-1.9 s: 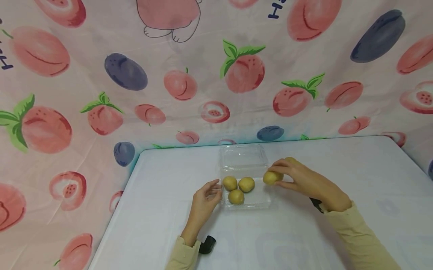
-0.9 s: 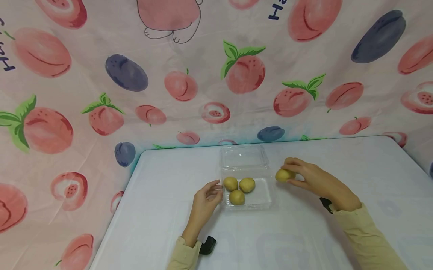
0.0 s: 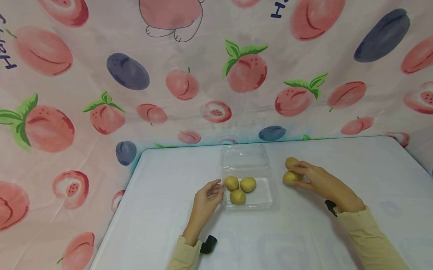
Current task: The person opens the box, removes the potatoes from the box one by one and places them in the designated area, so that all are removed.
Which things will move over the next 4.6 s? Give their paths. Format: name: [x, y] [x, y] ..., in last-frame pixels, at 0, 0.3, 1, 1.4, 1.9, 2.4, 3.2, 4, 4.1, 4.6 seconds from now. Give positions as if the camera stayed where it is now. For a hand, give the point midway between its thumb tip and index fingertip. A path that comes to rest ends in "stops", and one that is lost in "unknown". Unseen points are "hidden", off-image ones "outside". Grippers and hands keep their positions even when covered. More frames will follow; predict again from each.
right hand: [293, 179] [294, 178] [296, 178] [296, 178] [295, 179] [290, 177] [275, 178] [262, 181] [261, 182] [256, 184]

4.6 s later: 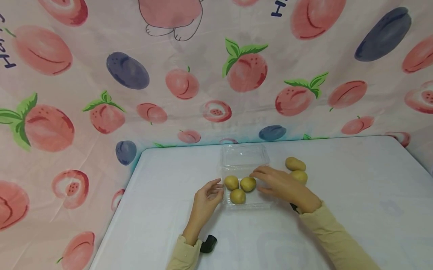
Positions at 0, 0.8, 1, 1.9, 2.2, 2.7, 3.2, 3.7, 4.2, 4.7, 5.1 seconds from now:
yellow potato: [248, 184] [248, 184] [248, 184] [249, 184] [253, 181] [260, 176] [264, 174] [269, 171] [274, 168] [279, 168] [281, 168]
right hand: [256, 183] [250, 186] [249, 187] [248, 186] [252, 184] [259, 180] [264, 177] [269, 173] [274, 172] [279, 171] [282, 171]

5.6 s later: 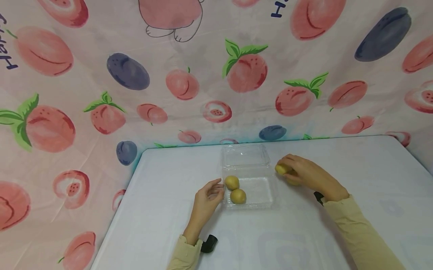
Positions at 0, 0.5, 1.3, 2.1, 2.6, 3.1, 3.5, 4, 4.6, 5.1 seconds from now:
right hand: [282, 172] [280, 173] [279, 173] [279, 172] [273, 173] [264, 176] [256, 180] [249, 184] [244, 189] [240, 193]

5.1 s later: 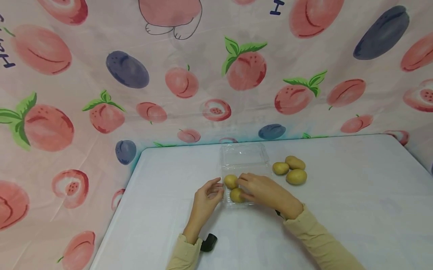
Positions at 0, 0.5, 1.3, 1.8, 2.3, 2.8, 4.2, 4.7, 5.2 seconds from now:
yellow potato: [237, 195] [237, 195] [238, 195] [239, 195] [242, 192] [249, 186] [269, 175] [276, 173] [283, 170]
right hand: [240, 191] [237, 193] [237, 196] [238, 195] [241, 193] [249, 187] [268, 178] [276, 175] [284, 171]

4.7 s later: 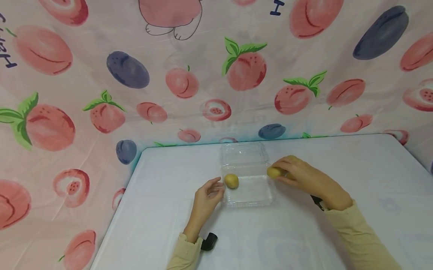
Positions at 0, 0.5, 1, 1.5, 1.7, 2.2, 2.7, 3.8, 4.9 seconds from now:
yellow potato: [275, 173] [283, 170] [292, 168] [300, 167] [302, 166] [309, 165] [312, 165] [313, 171] [314, 171]
right hand: [275, 175] [283, 171] [292, 169] [299, 168] [302, 168] [309, 167] [311, 168] [313, 172] [311, 168]

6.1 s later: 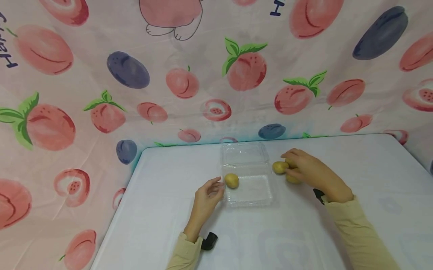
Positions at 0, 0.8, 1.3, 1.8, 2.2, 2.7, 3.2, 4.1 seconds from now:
right hand: [284, 165] [268, 166] [260, 168] [251, 170] [245, 172] [240, 174] [236, 175] [232, 179]

